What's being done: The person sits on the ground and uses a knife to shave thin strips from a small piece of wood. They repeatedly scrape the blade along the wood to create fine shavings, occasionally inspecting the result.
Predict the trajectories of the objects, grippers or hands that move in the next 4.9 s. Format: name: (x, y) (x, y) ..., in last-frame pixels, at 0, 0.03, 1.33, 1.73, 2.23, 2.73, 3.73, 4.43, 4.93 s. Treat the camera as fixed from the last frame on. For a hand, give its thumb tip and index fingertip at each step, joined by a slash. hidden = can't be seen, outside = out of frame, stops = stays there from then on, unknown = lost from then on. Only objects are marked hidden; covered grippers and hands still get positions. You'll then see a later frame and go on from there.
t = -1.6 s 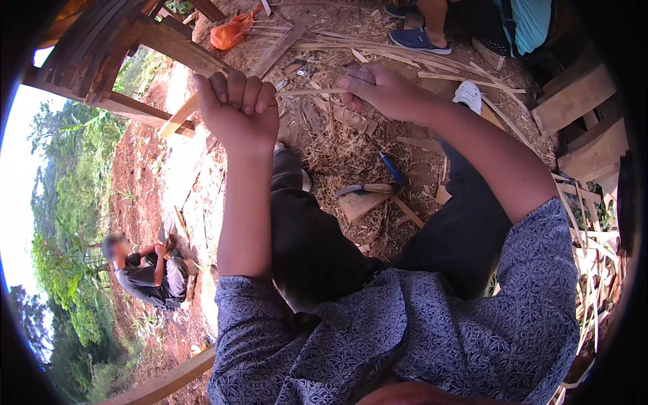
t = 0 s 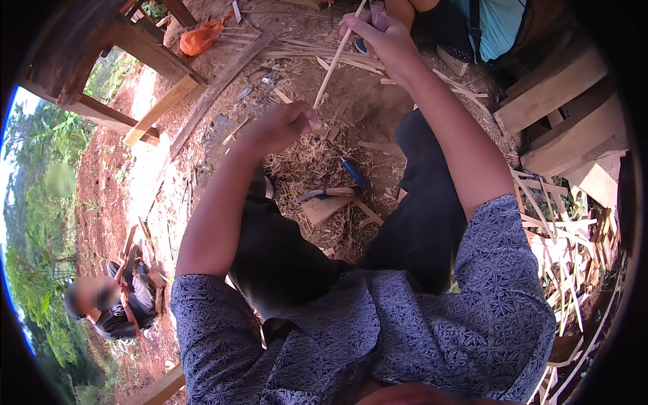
thin wooden stick: (338, 53) (339, 53) (293, 279) (297, 248) (299, 120) (350, 112) (339, 72) (331, 78) (331, 76)
thin wooden stick: hidden hidden hidden hidden hidden (163, 211) (334, 71) (325, 77) (326, 74)
small gray piece of sandpaper: (378, 16) (376, 16) hidden hidden (368, 227) stops
left hand: (312, 112)/(312, 119) (308, 101)/(313, 107) (292, 295)/(285, 285) (254, 297)/(249, 284) (261, 356)/(258, 355) (165, 221)/(163, 198) (331, 77)/(336, 70) (327, 87)/(331, 82) (325, 90)/(330, 82)
right hand: (349, 21)/(346, 28) (346, 24)/(344, 31) (321, 241)/(292, 226) (327, 214)/(315, 205) (354, 85)/(327, 83) (343, 61)/(324, 58) (342, 25)/(331, 22) (326, 36)/(318, 31) (324, 40)/(323, 39)

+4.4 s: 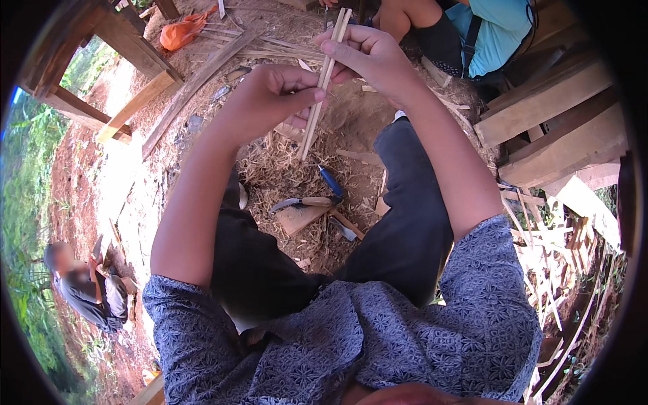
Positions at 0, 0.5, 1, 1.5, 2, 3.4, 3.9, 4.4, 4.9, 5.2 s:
thin wooden stick: (325, 86) (325, 84) (326, 83) (328, 78) (334, 84) (337, 81) (337, 79) (334, 79) (333, 80) (339, 88)
thin wooden stick: (320, 84) (320, 82) (320, 81) (324, 76) (329, 82) (331, 79) (332, 76) (329, 75) (329, 77) (334, 85)
left hand: (322, 94)/(323, 89) (319, 96)/(322, 90) (316, 98)/(317, 93) (318, 99)/(318, 108) (321, 103)/(319, 114) (318, 109)/(320, 109) (319, 112)/(317, 114) (320, 107)/(310, 115) (319, 110)/(300, 121) (316, 119)/(300, 126)
right hand: (326, 45)/(316, 40) (324, 49)/(321, 48) (323, 55)/(322, 56) (333, 41)/(331, 49) (326, 68)/(326, 72) (327, 62)/(327, 67) (323, 64)/(324, 67) (320, 64)/(327, 69) (318, 68)/(332, 76) (330, 66)/(326, 73)

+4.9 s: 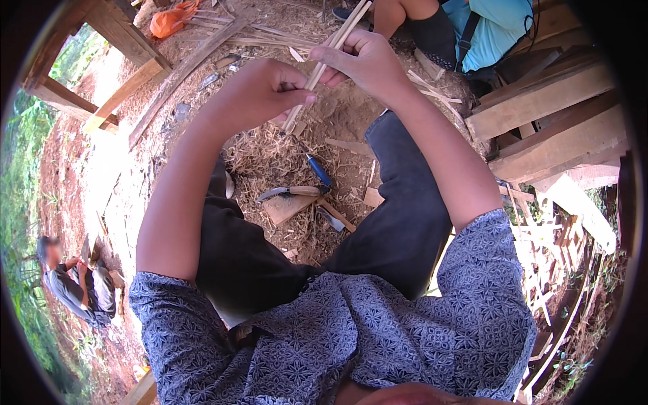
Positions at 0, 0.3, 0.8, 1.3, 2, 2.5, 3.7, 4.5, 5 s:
thin wooden stick: (327, 66) (333, 74) (335, 73) (329, 69) (335, 69) (310, 116) (305, 130) (303, 109) outside
thin wooden stick: (323, 63) (328, 71) (330, 70) (324, 66) (319, 67) (301, 118) (300, 127) (299, 108) outside
left hand: (311, 96)/(291, 107) (308, 105)/(291, 112) (311, 97)/(295, 102) (308, 96)/(299, 104) (297, 86)/(298, 84) (248, 67)/(244, 67) (237, 84)/(238, 80) (227, 65)/(226, 63) (178, 24)/(185, 20)
right hand: (313, 54)/(326, 63) (325, 51)/(320, 59) (332, 43)/(324, 55) (337, 33)/(333, 46) (332, 39)/(335, 47) (296, 108)/(301, 106) (299, 119)/(299, 118) (306, 97)/(302, 98) outside

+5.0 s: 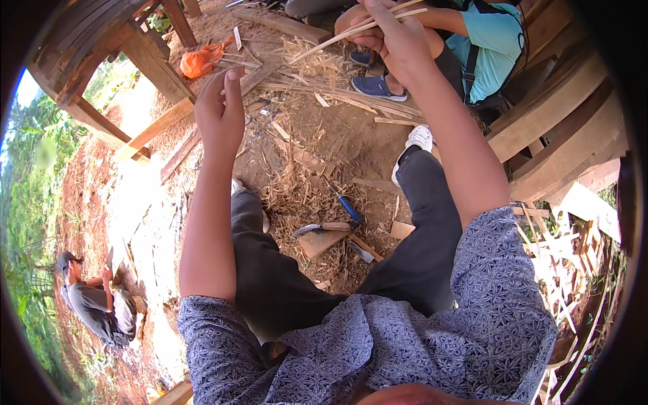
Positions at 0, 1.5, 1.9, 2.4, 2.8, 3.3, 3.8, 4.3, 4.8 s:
thin wooden stick: (359, 30) (358, 126) (363, 126) (367, 126) (371, 129) (370, 130) (369, 130) (363, 118) (371, 102)
thin wooden stick: (354, 27) (359, 124) (364, 124) (366, 121) (369, 123) (370, 124) (368, 125) (357, 116) (334, 107)
left hand: (238, 72)/(240, 68) (343, 152)/(335, 149) (345, 149)/(340, 146) (349, 150)/(348, 147) (352, 152)/(352, 149) (350, 151)/(360, 150) (352, 151)/(361, 148) (345, 143)/(344, 141) (312, 129)/(311, 126)
right hand: (364, 5)/(354, 14) (359, 104)/(352, 102) (359, 103)/(355, 103) (361, 98)/(356, 102) (357, 105)/(357, 111) (352, 110)/(349, 112) (350, 110)/(348, 113) (366, 94)/(361, 102) (397, 66)/(394, 76)

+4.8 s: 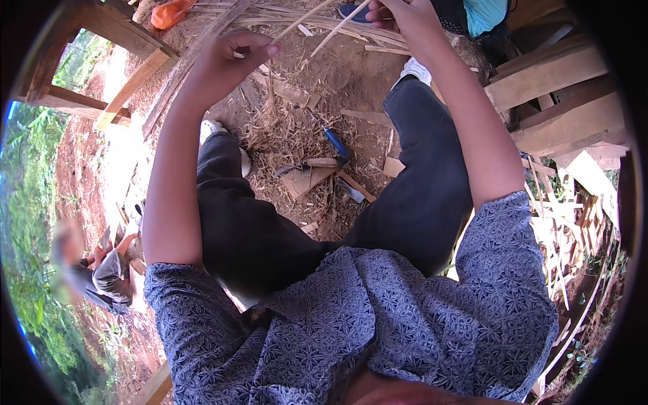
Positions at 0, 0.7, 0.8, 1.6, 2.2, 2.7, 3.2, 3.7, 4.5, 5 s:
thin wooden stick: (349, 18) (310, 74) (313, 70) (289, 165) (297, 173) stops
thin wooden stick: (297, 23) (301, 211) stops
knife with wooden handle: (306, 163) (306, 163) (306, 163) (309, 160) (312, 181) (311, 185) (307, 184) (313, 183) (306, 183) (306, 183)
left hand: (275, 54)/(275, 51) (308, 127)/(303, 108) (307, 120)/(303, 106) (271, 176)/(269, 177) (277, 178)/(277, 175) stops
right hand: outside (334, 24)/(330, 42) (333, 28)/(330, 44) (323, 166)/(324, 158) (320, 195)/(315, 182) (318, 197)/(311, 183) (317, 197)/(309, 183) (315, 193)/(307, 180) (311, 192)/(302, 179) (316, 193)/(308, 180)

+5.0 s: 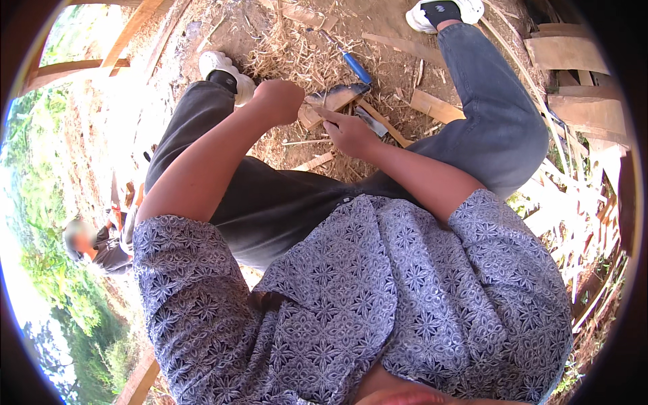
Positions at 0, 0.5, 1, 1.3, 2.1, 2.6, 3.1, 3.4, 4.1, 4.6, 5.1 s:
knife with wooden handle: (321, 111) (326, 108) (329, 110) (320, 110) (330, 114) (325, 114) (327, 114) (329, 116) (330, 117) (321, 118) (336, 117)

